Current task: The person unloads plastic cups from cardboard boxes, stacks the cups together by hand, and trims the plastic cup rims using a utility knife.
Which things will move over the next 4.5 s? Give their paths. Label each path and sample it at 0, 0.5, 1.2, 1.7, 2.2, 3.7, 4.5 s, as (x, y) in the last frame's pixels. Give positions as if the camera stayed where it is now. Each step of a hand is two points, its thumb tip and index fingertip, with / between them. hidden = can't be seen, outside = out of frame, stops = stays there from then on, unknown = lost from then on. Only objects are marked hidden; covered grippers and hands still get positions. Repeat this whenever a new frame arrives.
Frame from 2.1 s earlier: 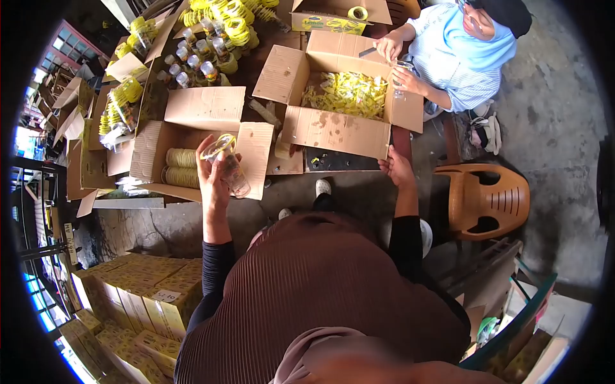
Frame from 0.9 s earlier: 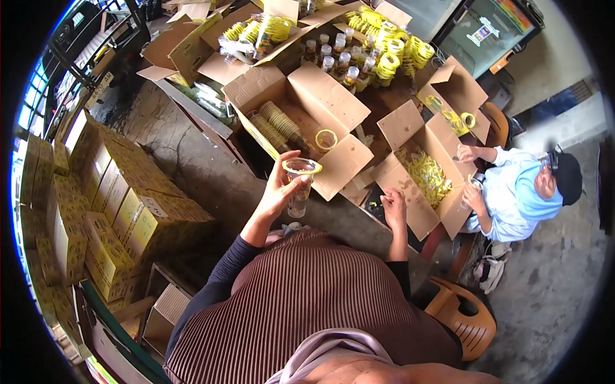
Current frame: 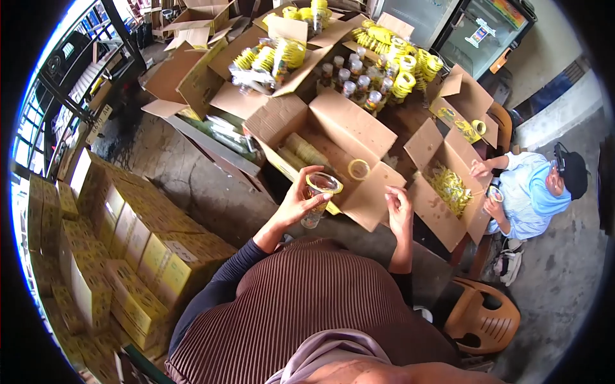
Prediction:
clear plastic cup with yellow rim: (319, 195) (242, 158) (164, 96) (142, 83) (124, 75) (220, 79) (247, 102)
empty cardboard box: (183, 80) (183, 80) (183, 80) (183, 80) (177, 59) (184, 77) (184, 77)
left hand: (329, 194)/(322, 166) (248, 158)/(246, 137) (163, 91)/(161, 86) (139, 77)/(141, 74) (118, 71)/(121, 68) (217, 74)/(223, 56) (251, 103)/(252, 76)
right hand: (387, 193)/(387, 186) (273, 171)/(271, 158) (234, 124)/(233, 118) (183, 103)/(192, 84) (181, 42)/(183, 48) (281, 194)/(286, 183) (292, 196)/(309, 183)

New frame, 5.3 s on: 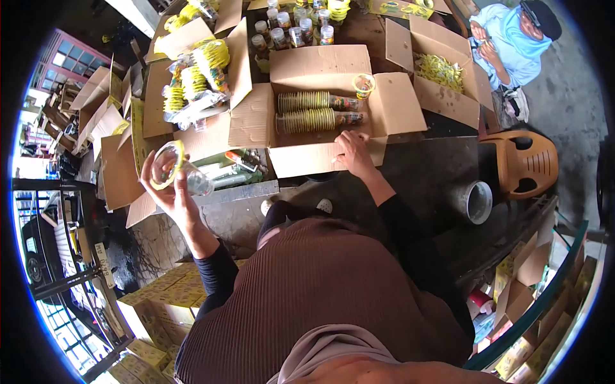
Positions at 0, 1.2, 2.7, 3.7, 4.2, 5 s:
clear plastic cup with yellow rim: (179, 171) (364, 78) (447, 68) (485, 90) (413, 145) (387, 130)
cardboard box with two cup stacks: (322, 110) (341, 107) (341, 107) (341, 107) (341, 107) (325, 107)
cardboard box of yellow trimmings: (438, 72) (438, 72) (438, 72) (448, 69) (454, 69) (441, 72)
left hand: (180, 166)/(150, 151) (374, 79)/(346, 54) (455, 75)/(435, 55) (486, 94)/(479, 73) (414, 132)/(396, 122) (395, 117)/(373, 111)
right hand: (334, 158)/(337, 142) (463, 116)/(467, 110) (471, 81)/(468, 78) (491, 86)/(487, 82) (482, 96)/(486, 80) (466, 107)/(466, 90)

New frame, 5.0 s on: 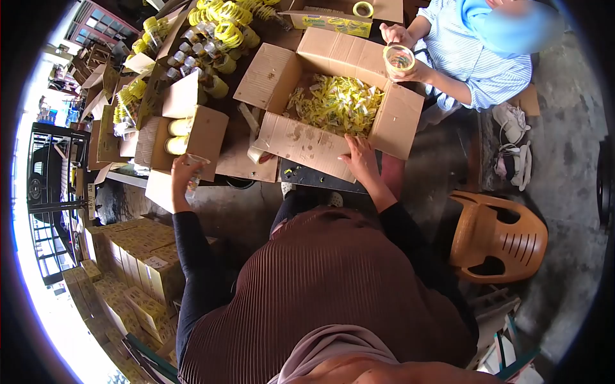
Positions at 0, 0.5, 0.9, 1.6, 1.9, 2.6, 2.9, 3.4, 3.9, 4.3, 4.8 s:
clear plastic cup with yellow rim: (195, 171) (211, 168) (245, 175) (236, 172) (211, 180) (193, 195) (194, 196) (193, 199) (198, 194) (204, 189) (229, 185)
cardboard box with two cup stacks: (181, 139) (189, 142) (195, 143) stops
left hand: (203, 160)/(194, 152) (218, 162)/(209, 152) (250, 169)/(232, 152) (247, 177)/(234, 151) (219, 184)/(211, 158) (199, 203)/(193, 177) (195, 207)/(189, 180) (197, 210)/(190, 182) (204, 205)/(199, 176) (209, 193)/(204, 167) (239, 187)/(228, 165)
right hand: (340, 156)/(347, 133) (341, 156)/(346, 132) (339, 155)/(342, 133) (252, 172)/(249, 170) (223, 176)/(223, 175) (201, 196)/(200, 193) (206, 185)/(206, 183) (201, 196)/(201, 194) (207, 195)/(207, 193) (215, 180)/(214, 179) (243, 175)/(243, 171)

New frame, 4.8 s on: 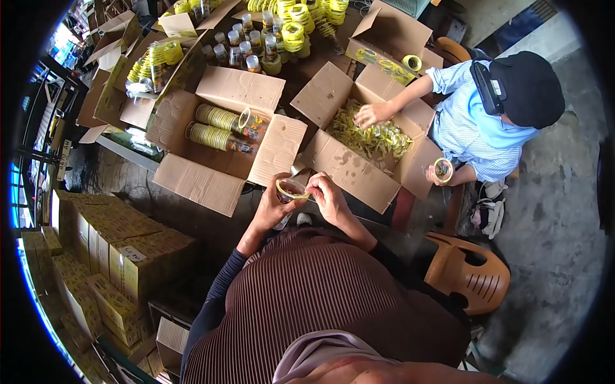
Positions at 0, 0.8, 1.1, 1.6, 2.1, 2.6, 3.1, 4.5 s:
clear plastic cup with yellow rim: (290, 194) (243, 200) (171, 199) (125, 203) (117, 178) (124, 146) (111, 134) (43, 142)
empty cardboard box: (104, 101) (104, 101) (104, 101) (104, 101) (104, 101) (104, 101) (104, 101) (69, 113)
left hand: (304, 199)/(290, 172) (254, 206)/(240, 180) (177, 195)/(168, 176) (127, 197)/(122, 184) (121, 172)/(117, 163) (128, 142)/(127, 133) (111, 139)/(115, 122) (46, 138)/(40, 132)
right hand: (308, 187)/(312, 183) (283, 160)/(285, 162) (236, 155)/(237, 153) (211, 138)/(219, 117) (210, 147)/(221, 124) (220, 164)/(225, 164) (162, 148)/(166, 142) (73, 128)/(78, 115)

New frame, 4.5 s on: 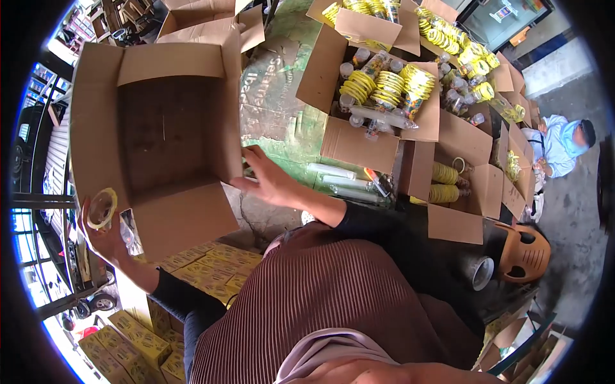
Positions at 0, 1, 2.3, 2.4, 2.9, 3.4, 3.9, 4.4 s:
clear plastic cup with yellow rim: (110, 215) (146, 208) (162, 185) (161, 186) (162, 173) (163, 173) (188, 163) (192, 176)
orange utility knife: (377, 181) (377, 181) (377, 181) (377, 181) (372, 176) (377, 183) (360, 181) (312, 163)
empty cardboard box: (163, 139) (197, 162) (222, 139) stops
left hand: (113, 205)/(88, 194) (154, 205)/(130, 190) (164, 173)/(148, 163) (164, 174)/(149, 164) (165, 161)/(148, 150) (163, 158)/(151, 149) (192, 155)/(178, 142) (203, 173)/(181, 159)
right hand: (235, 179)/(238, 148) (345, 89)/(348, 92) (343, 158)/(344, 154) (352, 187)/(354, 188) (377, 180)/(378, 178) (375, 182)/(375, 184) (352, 191)/(348, 184) (324, 168)/(315, 147)

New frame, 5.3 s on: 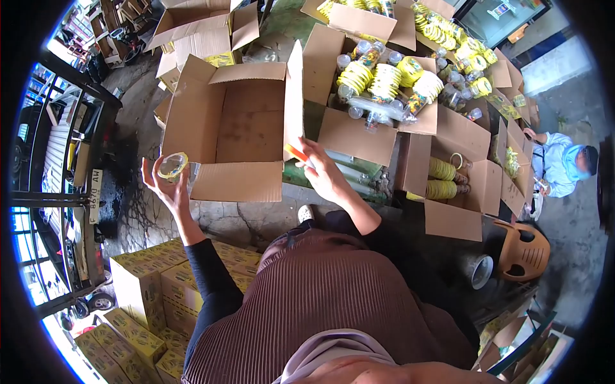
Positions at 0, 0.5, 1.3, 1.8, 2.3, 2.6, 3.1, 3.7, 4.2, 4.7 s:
clear plastic cup with yellow rim: (177, 169) (174, 170) (431, 231) (467, 269) (485, 245) (488, 227) (457, 198) (417, 195) (459, 212) (481, 206)
orange utility knife: (299, 156) (321, 181) (449, 238) (476, 257) (488, 233) (493, 230) (501, 217) (492, 210) (507, 213) (537, 207)
empty cardboard box: (242, 125) (234, 115) stops
cardboard box with two cup stacks: (450, 177) (450, 177) (450, 177) (450, 177) (450, 177) (450, 177) (450, 177) (450, 177) (466, 189) (489, 191)
left hand: (185, 163)/(163, 154) (186, 164)/(156, 151) (431, 244)/(437, 221) (464, 278)/(472, 265) (484, 254)/(489, 241) (488, 236)/(491, 221) (465, 200)/(456, 189) (426, 185)/(415, 181) (462, 214)/(459, 204) (485, 208)/(481, 194)
right hand: (308, 166)/(298, 140) (325, 192)/(322, 177) (434, 246)/(443, 234) (461, 270)/(465, 262) (475, 251)/(478, 245) (483, 238)/(484, 236) (492, 217)/(493, 215) (484, 209)/(489, 206) (496, 212)/(507, 205) (526, 207)/(536, 195)

